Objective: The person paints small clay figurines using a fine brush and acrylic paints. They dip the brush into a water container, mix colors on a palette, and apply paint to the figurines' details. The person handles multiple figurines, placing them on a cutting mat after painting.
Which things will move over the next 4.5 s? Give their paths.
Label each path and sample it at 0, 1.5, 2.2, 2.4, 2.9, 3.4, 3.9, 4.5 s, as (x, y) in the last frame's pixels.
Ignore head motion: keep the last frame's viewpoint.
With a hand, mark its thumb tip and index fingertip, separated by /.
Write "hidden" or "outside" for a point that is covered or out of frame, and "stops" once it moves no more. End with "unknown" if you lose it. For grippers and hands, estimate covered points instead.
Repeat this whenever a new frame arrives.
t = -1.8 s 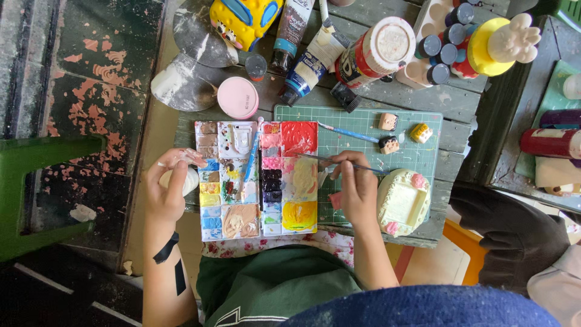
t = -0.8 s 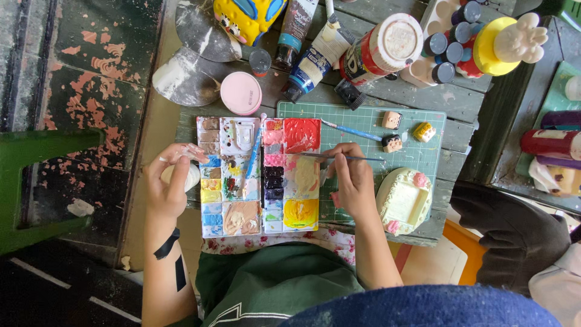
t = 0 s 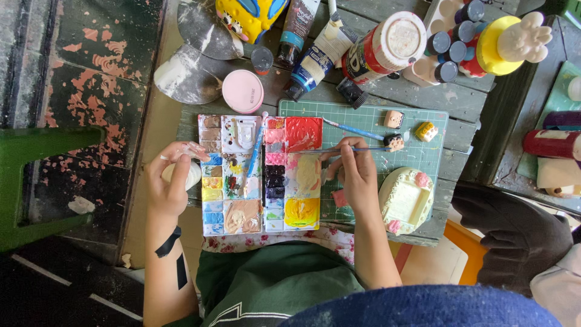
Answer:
fine paintbrush with thin blue handle: (343, 150) (329, 164) (341, 161) (329, 166) (329, 174) stops
right hand: (347, 146)/(340, 146) (332, 162)/(328, 161) (344, 158)/(338, 158) (333, 164)/(329, 164) (326, 172)/(325, 169) stops

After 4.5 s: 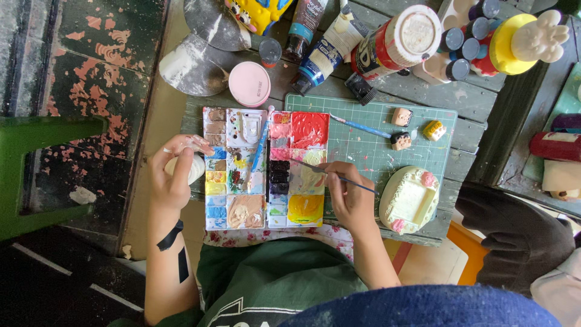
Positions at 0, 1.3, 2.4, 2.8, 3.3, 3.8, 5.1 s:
fine paintbrush with thin blue handle: (333, 176) (403, 199) (330, 186) (352, 174) (345, 164) (342, 167) (341, 168)
left hand: (189, 149)/(202, 149) (166, 168)/(181, 162) (184, 153)/(190, 144) stops
right hand: (331, 172)/(329, 170) (409, 198)/(409, 195) (324, 185)/(323, 180) (347, 175)/(347, 169) (341, 161)/(339, 157) (336, 164)/(332, 160) (337, 166)/(333, 161)

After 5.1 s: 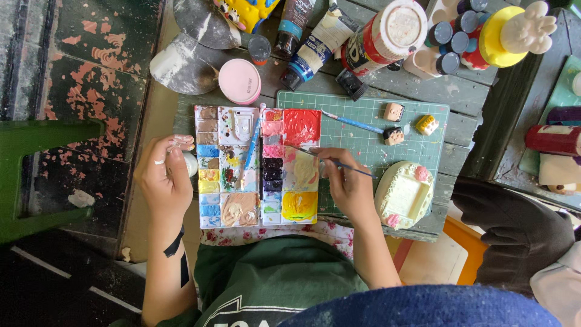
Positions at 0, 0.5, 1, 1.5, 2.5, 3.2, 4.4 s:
fine paintbrush with thin blue handle: (333, 162) (349, 162) (349, 170) (328, 171) (317, 184) (439, 223) (413, 228)
small pink square clay figurine: (338, 192) (338, 192) (338, 192) (338, 192) (338, 192) (338, 192) (315, 200)
left hand: (175, 145)/(183, 141) (174, 145)/(182, 140) (173, 144)/(180, 140) (174, 145)/(181, 139) (173, 147)/(180, 140) (294, 199)/(291, 183) (314, 208)/(314, 193)
right hand: (330, 160)/(326, 155) (343, 162)/(340, 157) (344, 170)/(342, 168) (325, 172)/(324, 167) (312, 183)/(312, 179) (444, 216)/(439, 216) (376, 211)/(375, 208)

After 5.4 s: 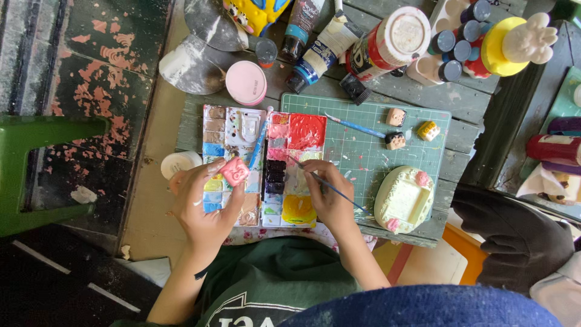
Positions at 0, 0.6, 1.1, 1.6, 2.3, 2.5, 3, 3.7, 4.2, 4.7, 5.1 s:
fine paintbrush with thin blue handle: (327, 184) (325, 180) (367, 198) (390, 240) (391, 245) (390, 244) (389, 243) (395, 239) (384, 253) stops
small pink square clay figurine: (235, 172) (254, 168) (302, 188) (316, 199) stops
left hand: (240, 181)/(219, 164) (257, 180)/(243, 162) (299, 197)/(295, 181) (310, 207)/(308, 192) (310, 208)/(310, 192) (309, 206)/(309, 190) (309, 205)/(308, 191) (310, 209)/(307, 191) (311, 209)/(311, 187) (311, 209)/(314, 190) (312, 208)/(316, 189)
right hand: (306, 173)/(310, 169) (315, 177)/(317, 172) (349, 193)/(350, 191) (359, 224)/(359, 219) (358, 224)/(356, 218) (355, 223)/(353, 218) (357, 223)/(355, 217) (368, 225)/(370, 219) (351, 229)/(360, 227) (346, 227)/(352, 225) (346, 227)/(353, 224)

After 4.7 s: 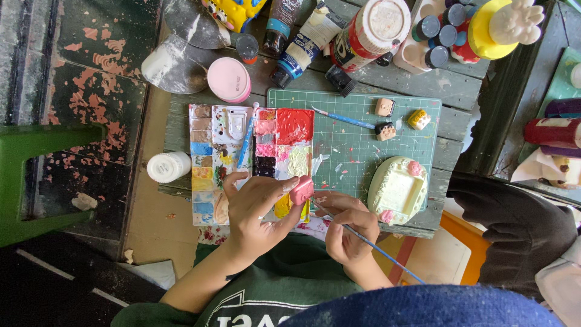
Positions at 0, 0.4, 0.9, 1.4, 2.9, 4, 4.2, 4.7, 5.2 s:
fine paintbrush with thin blue handle: (369, 243) (369, 241) (376, 237) (324, 176) outside (313, 172) (314, 168) (304, 183) (348, 170)
small pink square clay figurine: (301, 190) (302, 190) (301, 190) (207, 164) (191, 179) (203, 167) (205, 168) (210, 167) (229, 168)
left hand: (298, 200)/(297, 179) (299, 198)/(300, 178) (297, 198)/(295, 178) (214, 172)/(192, 157) (197, 189)/(166, 177) (211, 178)/(186, 162) (211, 179)/(188, 161) (216, 178)/(193, 162) (235, 176)/(216, 159)
right hand: (335, 217)/(341, 214) (335, 217)/(342, 213) (342, 214)/(348, 211) (301, 164)/(298, 159) outside (300, 165)/(305, 163) (299, 162)/(304, 160) (294, 176)/(294, 168) (333, 168)/(331, 164)

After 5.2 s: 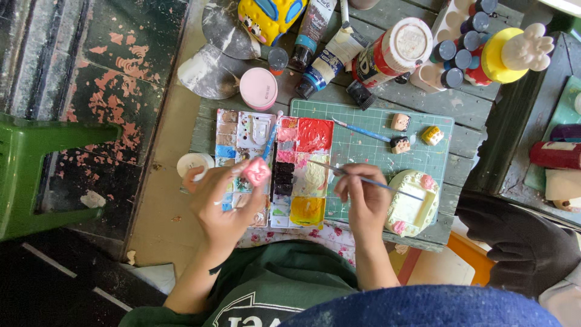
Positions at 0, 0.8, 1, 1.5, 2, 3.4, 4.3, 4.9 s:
fine paintbrush with thin blue handle: (366, 180) (385, 243) (384, 243) (381, 245) (375, 245) stops
small pink square clay figurine: (256, 172) (311, 195) (312, 196) (311, 196) (311, 196) (310, 196) (311, 198) (313, 200)
left hand: (260, 179)/(246, 162) (309, 202)/(302, 188) (309, 202)/(301, 189) (311, 203)/(300, 190) (311, 201)/(301, 190) (312, 201)/(300, 192) (314, 203)/(299, 197) (313, 203)/(302, 197)
right hand: (351, 177)/(349, 173) (343, 219)/(357, 218) (341, 219)/(356, 219) (340, 218)/(355, 218) (339, 218)/(352, 217) (337, 217)/(345, 223) (343, 218)/(358, 218) (342, 217)/(357, 218)

